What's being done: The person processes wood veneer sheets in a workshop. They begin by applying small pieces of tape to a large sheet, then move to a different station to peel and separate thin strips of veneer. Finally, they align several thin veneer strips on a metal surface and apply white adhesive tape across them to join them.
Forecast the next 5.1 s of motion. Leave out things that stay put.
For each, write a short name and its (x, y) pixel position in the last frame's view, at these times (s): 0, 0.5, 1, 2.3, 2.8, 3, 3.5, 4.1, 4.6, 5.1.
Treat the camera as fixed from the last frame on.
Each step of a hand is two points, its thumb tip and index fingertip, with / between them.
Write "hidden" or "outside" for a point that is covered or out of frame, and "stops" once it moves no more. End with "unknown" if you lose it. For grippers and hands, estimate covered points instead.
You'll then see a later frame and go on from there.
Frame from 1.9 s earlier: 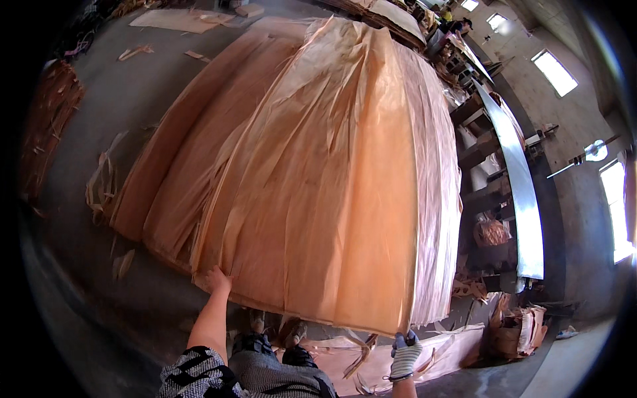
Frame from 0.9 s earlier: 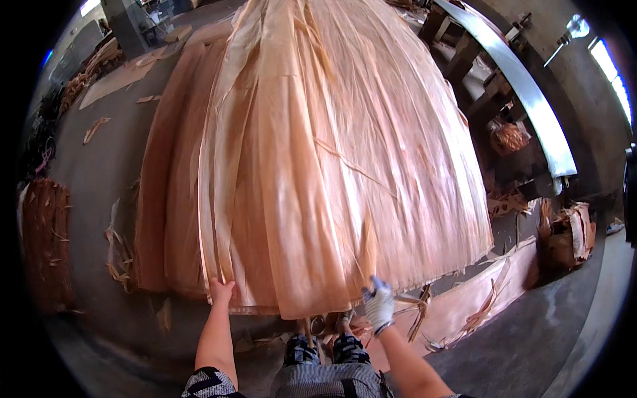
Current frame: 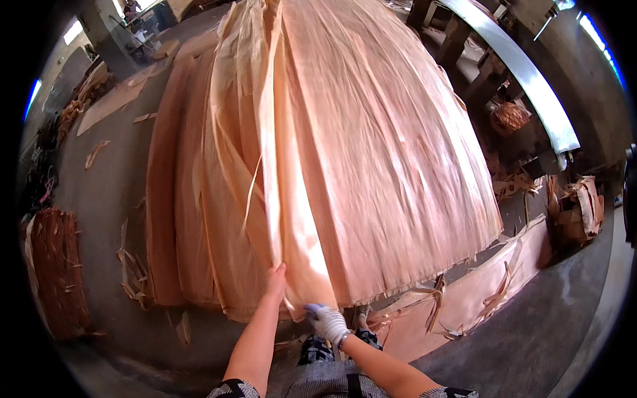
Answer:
thin wood veneer sheet bundle: (264, 169) (264, 160) (318, 126) (248, 201) (249, 220) (239, 229) (208, 231) (303, 173) (311, 142) (312, 126)
long torn veneer strip: hidden hidden hidden hidden hidden hidden hidden hidden (214, 190) (222, 159)
long thin wooden stick: hidden hidden hidden (274, 370) (274, 370) (259, 380) outside (362, 371) (424, 320) (449, 320)
left hand: (285, 266)/(283, 268) (271, 273)/(274, 269) (343, 244)/(344, 239) (228, 289)/(239, 290) (218, 290)/(229, 289) (210, 297)/(221, 297) (186, 315)/(183, 289) (336, 290)/(330, 274) (264, 276)/(253, 275) (241, 282)/(237, 281)
right hand: (311, 316)/(309, 306) (325, 336)/(323, 325) (379, 307)/(378, 289) (372, 289)/(373, 292) (302, 324)/(305, 320) (274, 346)/(272, 337) (205, 387)/(199, 368) (357, 316)/(355, 283) (400, 285)/(402, 267) (416, 283)/(419, 261)

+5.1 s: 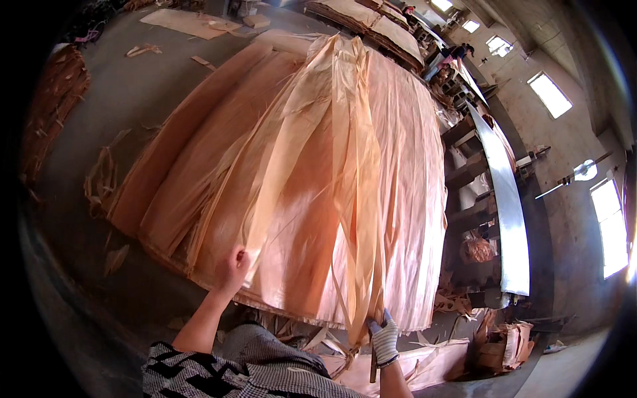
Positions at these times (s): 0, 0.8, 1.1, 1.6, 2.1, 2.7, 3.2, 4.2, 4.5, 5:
thin wood veneer sheet bundle: (356, 184) (398, 215) (430, 251) (476, 270) (517, 259) (543, 245) (541, 235) (527, 247) (533, 249) (532, 249)
long torn veneer strip: (279, 159) (366, 237) (394, 253) (441, 259) (486, 244) (515, 237) (514, 233) (499, 239) (499, 242) (503, 246)
long thin wooden stick: (374, 363) hidden hidden hidden hidden hidden hidden (508, 302) (528, 290) (532, 286)
left hand: (245, 256)/(242, 253) (386, 339)/(382, 333) (412, 362)/(410, 358) (464, 360)/(471, 351) (506, 336)/(509, 330) (535, 304)/(537, 300) (536, 283)/(535, 282) (511, 276)/(509, 275) (515, 268)/(513, 268) (516, 268)/(516, 268)
right hand: (368, 320)/(375, 308) (398, 365)/(403, 355) (421, 388)/(427, 380) (470, 378)/(476, 370) (506, 352)/(512, 345) (529, 319)/(533, 315) (530, 298)/(531, 295) (501, 309)/(500, 309) (521, 294)/(519, 295) (522, 291)/(522, 291)

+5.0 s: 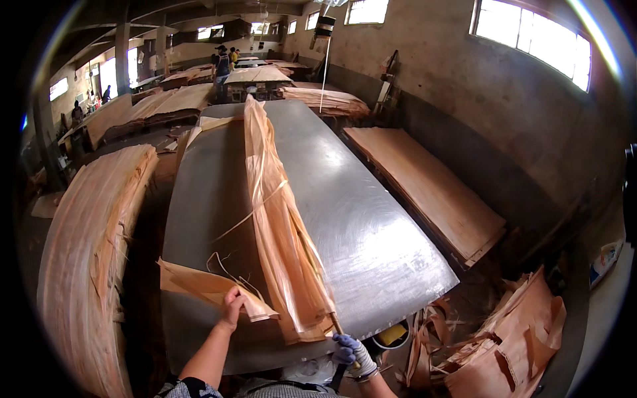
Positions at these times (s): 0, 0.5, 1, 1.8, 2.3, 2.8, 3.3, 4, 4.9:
thin wood veneer sheet bundle: (277, 219) (279, 213) (317, 219) (352, 214) (351, 215) (312, 185) stops
long torn veneer strip: (174, 274) (181, 275) (178, 278) (189, 282) (183, 285) (149, 308) (166, 277) (161, 263) (128, 180)
long thin wooden stick: (336, 325) (329, 269) (365, 288) (406, 306) (420, 305) (387, 333) (387, 333) hidden hidden
left hand: (245, 299)/(246, 298) (257, 313)/(257, 313) (254, 315)/(253, 316) (257, 319)/(257, 322) (258, 330)/(255, 333) (251, 364)/(250, 364) (178, 369)/(179, 365) (173, 287)/(166, 295) (153, 240)/(166, 258)
right hand: (342, 338)/(336, 340) (324, 324)/(322, 329) (362, 324)/(367, 330) (394, 319)/(396, 324) (419, 306)/(426, 307) (234, 355)/(233, 337) (251, 345)/(253, 329) (263, 356)/(264, 339) (131, 208)/(132, 199)

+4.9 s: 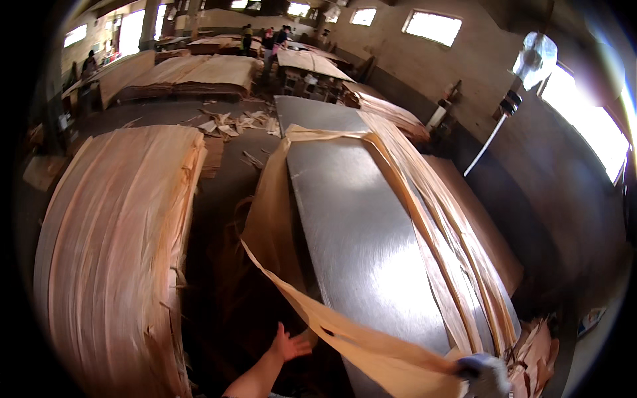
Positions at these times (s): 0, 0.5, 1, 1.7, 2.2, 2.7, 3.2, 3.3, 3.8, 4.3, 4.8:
long torn veneer strip: (274, 264) (297, 201) (272, 200) (329, 201) (380, 173) (298, 215) (305, 185) (301, 184) (327, 161) (325, 165) (331, 146)
left hand: (280, 323)/(289, 335) (329, 202)/(343, 206) (281, 265)/(284, 274) (293, 173)/(294, 176) (382, 177)/(381, 175) (276, 169)/(279, 175) (280, 144)/(284, 154) (278, 133)/(281, 143) (312, 123)/(315, 127) (305, 116)/(303, 122) (313, 144)/(326, 142)
right hand: (466, 373)/(462, 363) (542, 308)/(544, 301) (571, 326)/(571, 326) (513, 337)/(515, 331) (541, 359)/(545, 354) (321, 237)/(323, 235) (345, 211)/(360, 212) (339, 213)/(344, 216) (352, 175)/(354, 176) (300, 161)/(310, 167) (342, 173)/(346, 181)

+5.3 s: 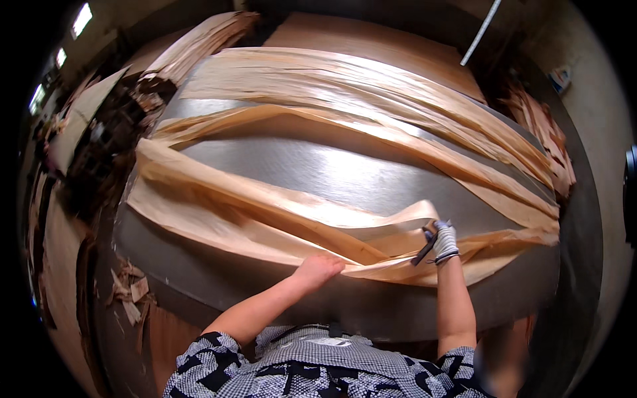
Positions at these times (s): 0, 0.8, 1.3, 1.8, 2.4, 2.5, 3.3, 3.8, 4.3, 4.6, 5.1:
long torn veneer strip: (304, 229) (334, 254) (341, 278) (325, 246) (325, 237) (324, 233) (288, 229) stops
long folded veneer strip: (358, 127) (358, 127) (358, 127) (358, 127) (358, 127) (358, 127) (348, 138) (346, 156) (532, 217) stops
left hand: (332, 271)/(341, 266) (335, 292)/(349, 283) (292, 291)/(300, 284) (287, 262)/(299, 250) (308, 283)/(318, 270) (313, 295)/(323, 282) (303, 290)/(310, 274) (303, 275)/(305, 259) (302, 271)/(309, 257) (323, 294)/(338, 271) (444, 330)/(463, 319)
right hand: (434, 220)/(438, 219) (481, 251)/(489, 242) (485, 254)/(485, 248) (534, 238)/(535, 231) (505, 301)/(504, 302) (515, 267)/(514, 269) (455, 187)/(454, 185) (456, 204)/(456, 204) (454, 275)/(454, 271) (423, 371)/(426, 368) outside

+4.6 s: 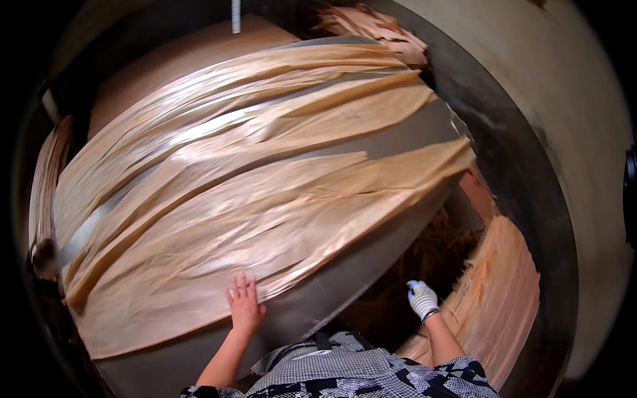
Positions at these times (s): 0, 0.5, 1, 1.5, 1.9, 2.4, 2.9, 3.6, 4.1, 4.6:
thin wood veneer sheet bundle: (199, 99) (199, 99) (199, 99) (199, 99) (199, 99) (199, 99) (199, 99) (199, 99) (354, 50) (360, 53)
long torn veneer strip: (254, 239) (254, 239) (372, 180) (406, 149) (425, 142) stops
left hand: (262, 305)/(253, 278) (393, 246)/(400, 225) (429, 191)/(432, 171) (430, 154)/(427, 147) (458, 151)/(454, 143) (455, 117)/(452, 110) (431, 92)/(426, 89) (393, 80)/(389, 87) (389, 77)/(389, 81) (395, 85)/(393, 87)
right hand: (409, 291)/(409, 286) (449, 316)/(448, 312) (475, 268)/(474, 264) (490, 261)/(488, 262) (507, 183)/(506, 181) (494, 147)/(493, 147) (450, 106)/(450, 107) (383, 55)/(379, 53) (379, 64)/(372, 60) (382, 64)/(373, 59)

